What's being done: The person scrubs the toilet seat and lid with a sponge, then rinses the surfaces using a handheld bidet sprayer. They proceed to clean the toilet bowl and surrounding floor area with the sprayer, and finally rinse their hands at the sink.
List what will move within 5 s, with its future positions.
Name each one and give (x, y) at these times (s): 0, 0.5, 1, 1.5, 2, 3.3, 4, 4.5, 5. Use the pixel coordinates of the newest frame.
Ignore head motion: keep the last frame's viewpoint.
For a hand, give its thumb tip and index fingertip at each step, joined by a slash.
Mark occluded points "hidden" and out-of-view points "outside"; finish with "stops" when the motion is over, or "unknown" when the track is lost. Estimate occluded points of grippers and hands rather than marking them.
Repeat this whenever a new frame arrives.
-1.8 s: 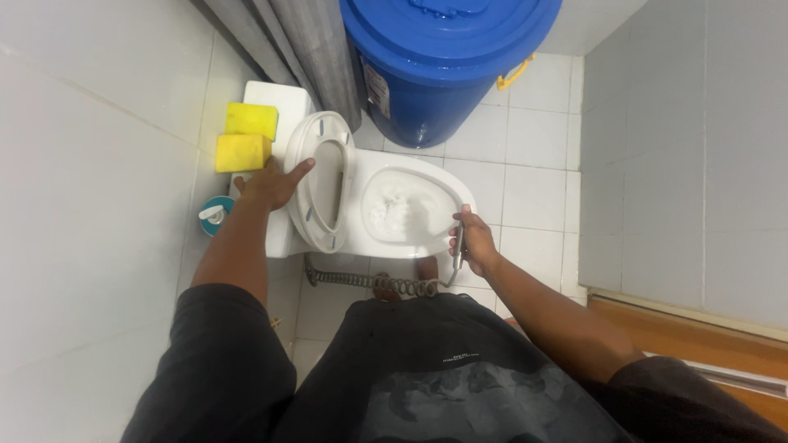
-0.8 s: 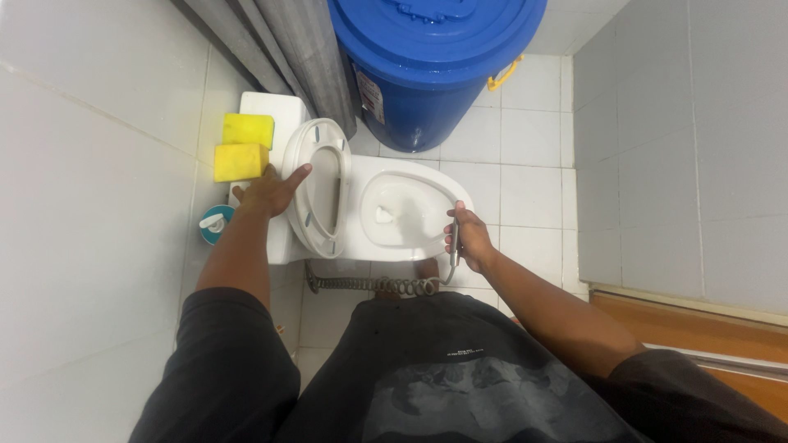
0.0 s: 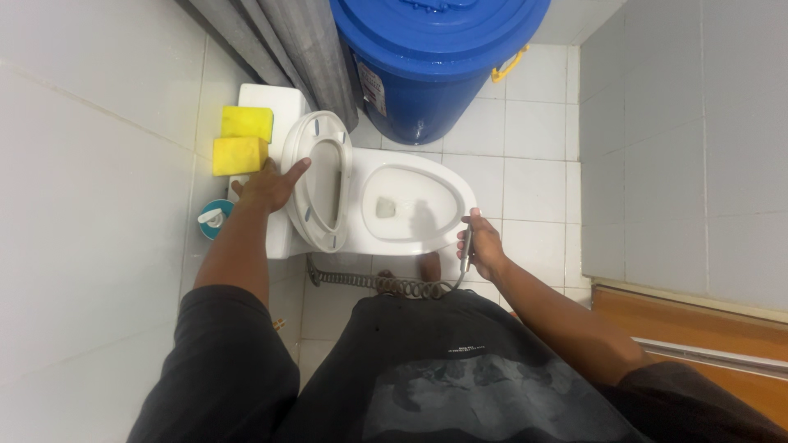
chrome bidet sprayer with coiled hose: (468, 242) (471, 246) (473, 247) (474, 248) (466, 247) (491, 250) (600, 229) (561, 214) (560, 171)
left hand: (310, 162)/(267, 159) (308, 163)/(267, 160) (310, 163)/(267, 159) (309, 161)/(267, 159) (311, 171)/(268, 162) (386, 272)/(383, 270) (581, 250)/(560, 256) (573, 221)/(550, 224) (568, 175)/(549, 190)
right hand: (475, 210)/(461, 220) (480, 213)/(465, 224) (482, 216)/(466, 226) (484, 215)/(467, 225) (470, 218)/(456, 226) (489, 229)/(476, 243) (627, 204)/(598, 207) (581, 204)/(552, 210) (615, 194)/(576, 204)

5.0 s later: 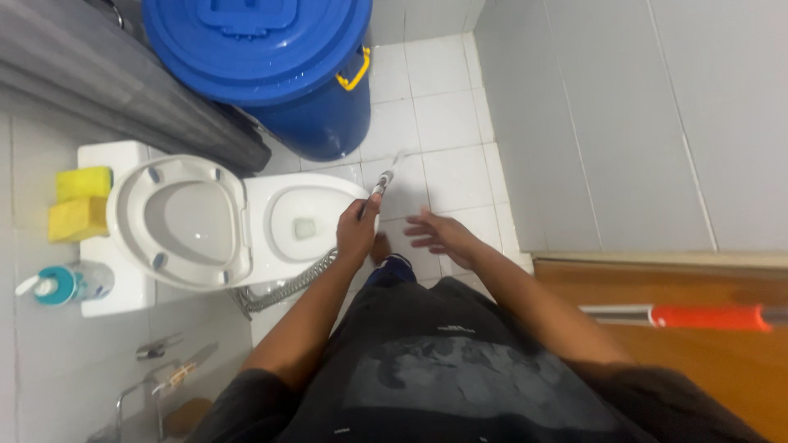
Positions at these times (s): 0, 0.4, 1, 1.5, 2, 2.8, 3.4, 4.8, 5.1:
chrome bidet sprayer with coiled hose: (376, 194) (368, 145) (349, 88) (373, 103) (373, 102) (358, 144) (336, 131) (290, 164) (288, 186)
left hand: (377, 198)/(376, 213) (369, 145)/(370, 167) (351, 88)/(355, 113) (379, 102)/(383, 116) (374, 93)/(381, 119) (358, 130)/(362, 155) (334, 119)/(340, 144) (284, 151)/(296, 170) (284, 177)/(296, 191)
right hand: (424, 208)/(408, 221) (494, 160)/(483, 174) (500, 97)/(504, 110) (456, 33)/(457, 41) (394, 49)/(394, 56) (371, 62)/(383, 70) (384, 73)/(388, 78) (256, 204)/(273, 199) (271, 212)/(290, 205)

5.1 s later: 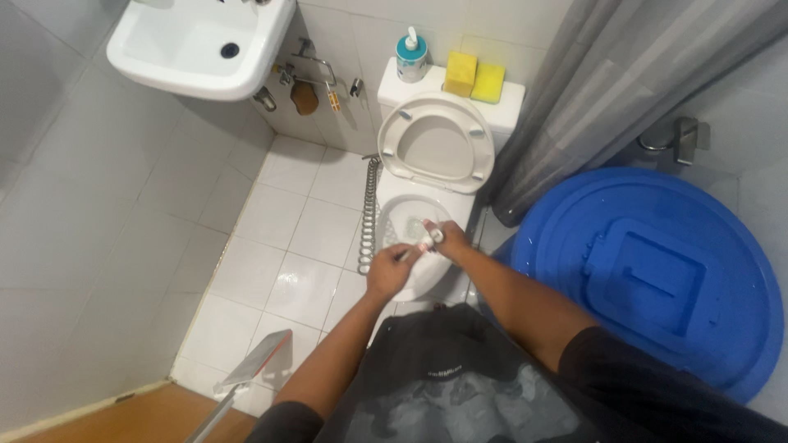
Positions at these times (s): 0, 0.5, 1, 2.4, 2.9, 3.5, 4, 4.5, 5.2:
chrome bidet sprayer with coiled hose: (420, 246) (411, 245) (418, 249) (270, 210) (292, 198) (306, 215) (320, 183) (355, 169) (341, 186)
left hand: (425, 247)/(416, 251) (393, 240)/(392, 240) (380, 222)/(393, 224) (284, 205)/(291, 204) (294, 200)/(300, 198) (305, 212)/(310, 210) (289, 225)/(295, 223) (302, 209)/(308, 211) (303, 214)/(310, 219)
right hand: (423, 222)/(426, 240) (412, 224)/(405, 230) (413, 247)/(409, 257) (265, 211)/(274, 225) (286, 200)/(290, 213) (297, 216)/(303, 228) (313, 179)/(317, 193) (344, 164)/(343, 164) (329, 180)/(330, 186)

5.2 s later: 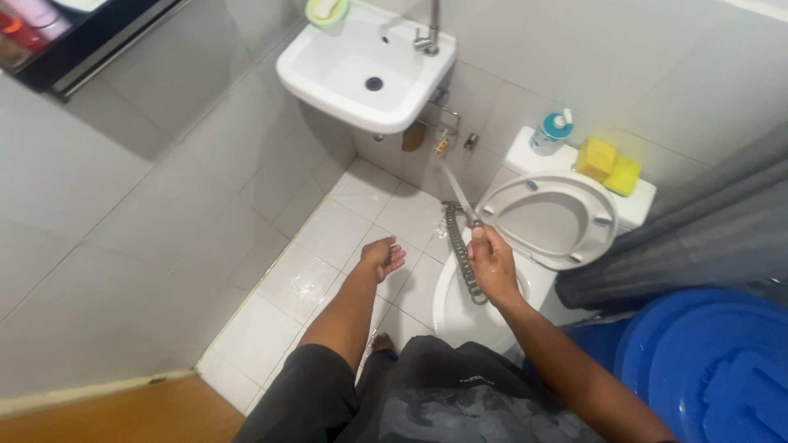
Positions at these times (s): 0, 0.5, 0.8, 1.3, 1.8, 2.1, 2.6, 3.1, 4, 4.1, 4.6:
chrome bidet sprayer with coiled hose: (480, 236) (388, 242) (330, 253) (275, 234) (235, 240) (278, 262) (397, 288) (414, 282) (324, 106) (321, 100) (343, 100)
left hand: (393, 238)/(395, 244) (341, 244)/(347, 246) (308, 237)/(316, 238) (272, 203)/(281, 201) (198, 146)/(213, 148) (176, 147)/(199, 150) (256, 145)/(270, 152) (294, 169)/(305, 175) (286, 60)/(296, 79) (288, 51)/(296, 71) (296, 38)/(294, 70)
right hand: (477, 230)/(463, 232) (383, 244)/(379, 248) (324, 257)/(326, 261) (264, 237)/(268, 237) (229, 250)/(236, 239) (274, 276)/(269, 251) (402, 307)/(378, 272) (417, 297)/(399, 276) (324, 105)/(324, 125) (317, 96)/(322, 120) (340, 90)/(340, 104)

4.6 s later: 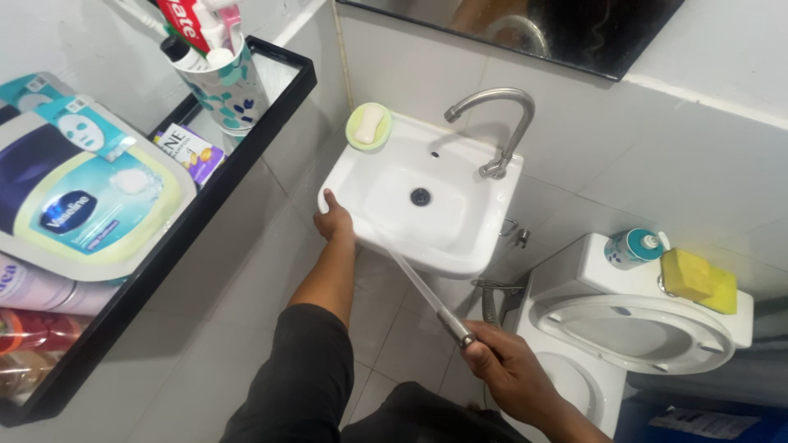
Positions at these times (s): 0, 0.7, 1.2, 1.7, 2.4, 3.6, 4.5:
chrome bidet sprayer with coiled hose: (463, 336) (519, 274) (522, 256) (502, 245) (494, 220) (569, 170) (488, 234)
left hand: (327, 188)/(322, 213) (390, 212)/(386, 241) (433, 225)/(413, 210) (443, 225)/(443, 199) (423, 210)/(418, 180) (511, 105)/(510, 102) (419, 193)/(413, 183)
right hand: (469, 340)/(448, 327) (524, 275)/(522, 296) (519, 251)/(508, 270) (506, 246)/(498, 262) (496, 223)/(487, 218) (581, 179)/(547, 176) (491, 231)/(478, 249)

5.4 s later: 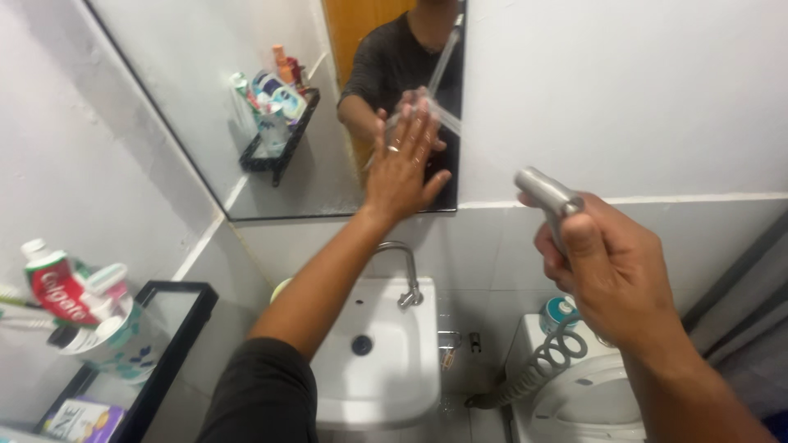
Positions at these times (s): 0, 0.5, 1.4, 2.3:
chrome bidet sprayer with coiled hose: (557, 207) (465, 106) (466, 200) (424, 256)
left hand: (448, 171)/(428, 110) (436, 133)/(405, 80) (434, 233)/(439, 201) (402, 288)/(392, 275)
right hand: (572, 212)/(522, 207) (471, 94)/(454, 132) (472, 190)/(451, 213) (425, 253)/(411, 259)

